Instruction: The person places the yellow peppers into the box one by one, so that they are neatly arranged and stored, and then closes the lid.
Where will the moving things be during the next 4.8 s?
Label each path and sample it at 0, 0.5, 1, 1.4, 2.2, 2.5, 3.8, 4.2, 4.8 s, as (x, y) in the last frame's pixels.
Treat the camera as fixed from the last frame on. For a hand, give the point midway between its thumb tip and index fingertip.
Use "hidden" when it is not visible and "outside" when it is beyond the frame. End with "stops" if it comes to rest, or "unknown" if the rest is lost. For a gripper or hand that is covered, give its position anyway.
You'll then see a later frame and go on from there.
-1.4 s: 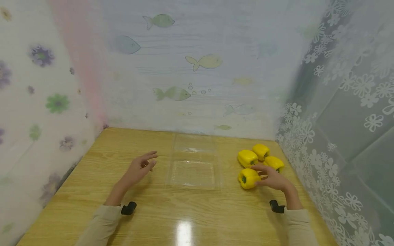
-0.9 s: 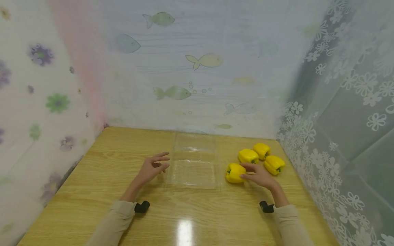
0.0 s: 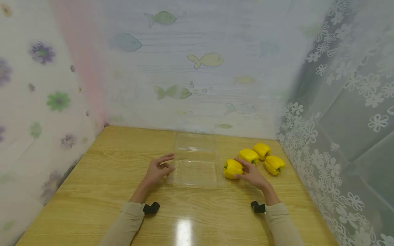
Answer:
yellow bell pepper: (233, 169) (233, 169) (233, 170) (233, 169) (234, 168) (235, 166) (235, 158) (232, 156) (225, 156)
right hand: (232, 166) (233, 166) (233, 167) (233, 167) (234, 165) (235, 163) (236, 156) (234, 155) (227, 155)

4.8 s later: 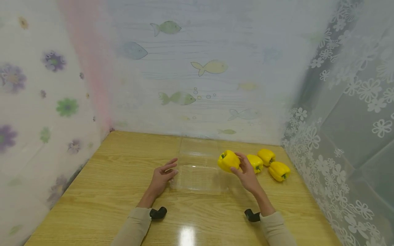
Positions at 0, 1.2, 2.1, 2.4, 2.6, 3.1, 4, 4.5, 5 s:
yellow bell pepper: (229, 161) (213, 166) (205, 166) (202, 166) (201, 167) (197, 166) (189, 165) stops
right hand: (231, 160) (215, 165) (205, 164) (202, 164) (201, 164) (196, 163) (188, 162) stops

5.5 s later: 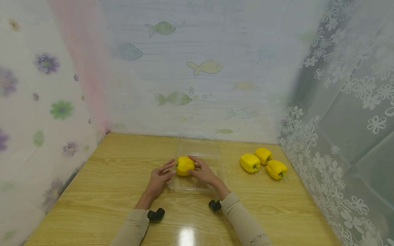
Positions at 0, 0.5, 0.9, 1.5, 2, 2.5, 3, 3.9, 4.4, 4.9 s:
yellow bell pepper: (250, 163) (250, 163) (250, 163) (250, 163) (250, 163) (250, 163) (250, 163) (240, 163) (234, 164) (233, 164)
right hand: (186, 163) (187, 163) (187, 162) (191, 159) (207, 153) (236, 150) (250, 155) (246, 162) (240, 164) (235, 162)

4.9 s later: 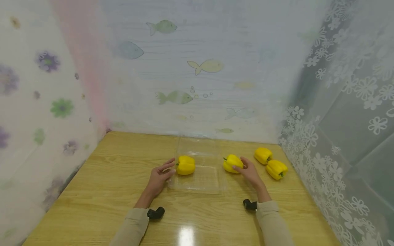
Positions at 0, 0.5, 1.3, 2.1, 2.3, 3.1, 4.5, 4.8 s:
yellow bell pepper: (233, 164) (232, 164) (234, 161) (236, 157) (234, 157) (222, 159) (211, 158) (210, 161)
right hand: (236, 161) (232, 162) (235, 159) (236, 156) (234, 156) (223, 158) (210, 158) (208, 159)

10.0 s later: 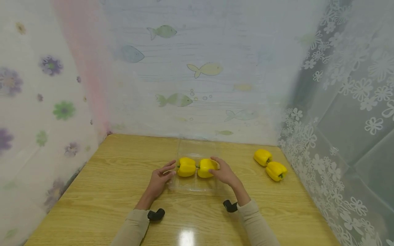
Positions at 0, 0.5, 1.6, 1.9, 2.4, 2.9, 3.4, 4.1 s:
yellow bell pepper: (276, 172) (276, 172) (276, 172) (276, 172) (276, 172) (269, 172) (264, 172) (258, 172)
right hand: (208, 164) (212, 161) (246, 163) (258, 161) (279, 164) (276, 169) (269, 170) (259, 171)

